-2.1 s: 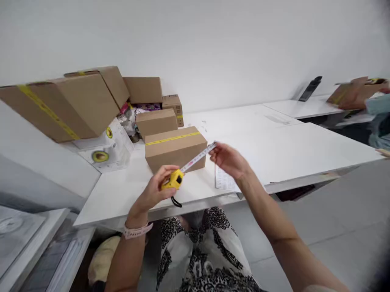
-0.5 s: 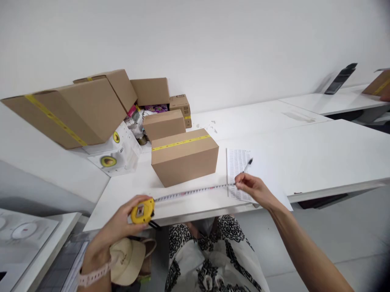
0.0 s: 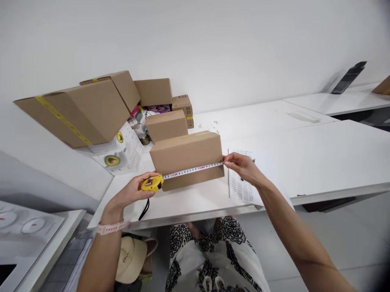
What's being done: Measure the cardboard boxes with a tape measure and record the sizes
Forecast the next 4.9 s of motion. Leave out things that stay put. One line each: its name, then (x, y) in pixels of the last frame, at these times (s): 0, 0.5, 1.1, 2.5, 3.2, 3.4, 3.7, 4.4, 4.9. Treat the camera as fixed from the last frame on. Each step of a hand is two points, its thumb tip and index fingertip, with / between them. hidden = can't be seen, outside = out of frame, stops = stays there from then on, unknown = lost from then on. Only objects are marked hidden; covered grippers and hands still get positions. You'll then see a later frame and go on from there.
yellow tape measure: (152, 183) (147, 163) (145, 164) (145, 165) (146, 165) (146, 165) (146, 166) (153, 177) (194, 210)
cardboard box with yellow tape: (187, 160) (191, 169) stops
left hand: (156, 191)/(161, 176) (148, 161)/(154, 164) (145, 160)/(153, 164) (146, 160)/(153, 164) (147, 160)/(153, 163) (146, 161)/(153, 163) (146, 161)/(153, 166) (154, 177)/(164, 174) (205, 224)/(175, 182)
right hand: (223, 161)/(225, 163) (222, 147)/(229, 147) (217, 150)/(224, 149) (217, 149)/(222, 153) (219, 149)/(218, 148) (219, 150)/(221, 148) (219, 151)/(222, 149) (219, 141)/(217, 145) (195, 194)/(196, 194)

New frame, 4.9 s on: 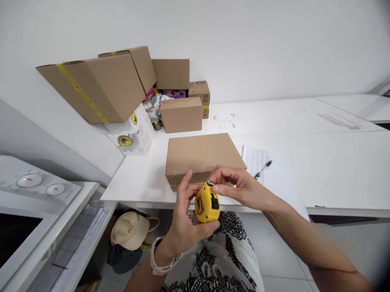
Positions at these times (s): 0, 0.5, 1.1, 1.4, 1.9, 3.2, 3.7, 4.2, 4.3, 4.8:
yellow tape measure: (207, 204) (225, 211) (224, 217) (218, 201) (218, 197) (214, 202) (191, 239) (170, 210) (167, 200) (200, 183)
cardboard box with yellow tape: (203, 160) (203, 160) (203, 160) (203, 160) (203, 160) (203, 160) (203, 160) (208, 159) (209, 157) (203, 136)
left hand: (217, 220)/(188, 172) (240, 227)/(227, 188) (233, 216)/(225, 189) (225, 196)/(217, 176) (224, 192)/(217, 175) (221, 206)/(216, 180) (190, 255)/(182, 199) (170, 213)/(170, 180) (168, 203)/(170, 170) (204, 188)/(198, 155)
right hand: (211, 189)/(210, 189) (204, 127)/(212, 130) (219, 140)/(212, 141) (221, 142)/(214, 140) (223, 140)/(215, 139) (209, 124)/(214, 126) (257, 199)/(254, 182) (243, 192)/(244, 173) (245, 183)/(247, 163) (245, 121)/(239, 123)

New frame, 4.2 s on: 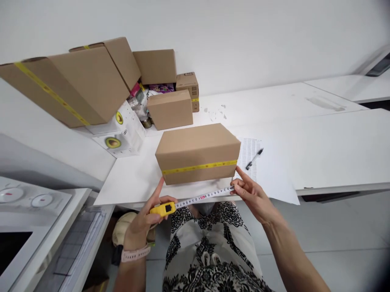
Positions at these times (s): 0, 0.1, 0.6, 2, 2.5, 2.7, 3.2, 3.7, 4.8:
yellow tape measure: (163, 209) (159, 200) (191, 179) (211, 150) (204, 147) (204, 147) (205, 148) (201, 153) (240, 157)
cardboard box with yellow tape: (198, 153) (198, 152) (192, 130) stops
left hand: (163, 212)/(163, 179) (160, 202)/(161, 169) (194, 184)/(187, 150) (215, 137)/(210, 136) (212, 136)/(207, 137) (211, 137)/(207, 135) (211, 137)/(207, 133) (211, 150)/(205, 136) (247, 155)/(241, 148)
right hand: (234, 183)/(235, 164) (236, 174)/(237, 154) (231, 112)/(225, 115) (193, 113)/(198, 109) unknown

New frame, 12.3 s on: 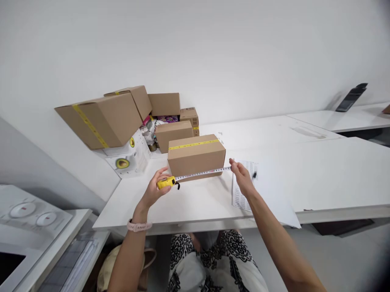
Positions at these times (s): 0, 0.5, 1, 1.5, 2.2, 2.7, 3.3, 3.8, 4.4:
yellow tape measure: (166, 183) (162, 170) (159, 161) (156, 164) (163, 163) (162, 164) (173, 163) (205, 206) (223, 205)
cardboard box with yellow tape: (196, 157) (201, 161) (200, 165) stops
left hand: (170, 185)/(167, 167) (162, 168)/(172, 167) (159, 155)/(165, 158) (157, 157)/(162, 161) (167, 160)/(171, 162) (167, 160)/(172, 161) (176, 164)/(178, 155) (218, 215)/(189, 182) (224, 191)/(214, 177)
right hand: (233, 161)/(232, 168) (230, 154)/(233, 162) (230, 139)/(231, 145) (225, 148)/(225, 155) (220, 149)/(224, 156) unknown

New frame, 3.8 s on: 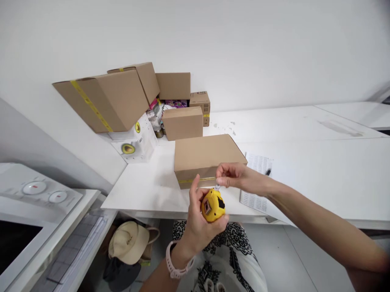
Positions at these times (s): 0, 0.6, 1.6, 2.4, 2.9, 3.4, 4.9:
yellow tape measure: (213, 206) (233, 205) (223, 192) (171, 204) (163, 175) (199, 176) (211, 179)
left hand: (227, 217)/(196, 176) (237, 193)/(224, 173) (228, 174)/(219, 165) (175, 199)/(165, 184) (158, 169)/(164, 158) (203, 164)/(205, 160) (215, 163)/(213, 161)
right hand: (215, 179)/(219, 180) (203, 132)/(208, 133) (202, 134)/(207, 138) (259, 143)/(249, 143) (244, 164)/(244, 153) (232, 135)/(229, 130) (208, 130)/(207, 135)

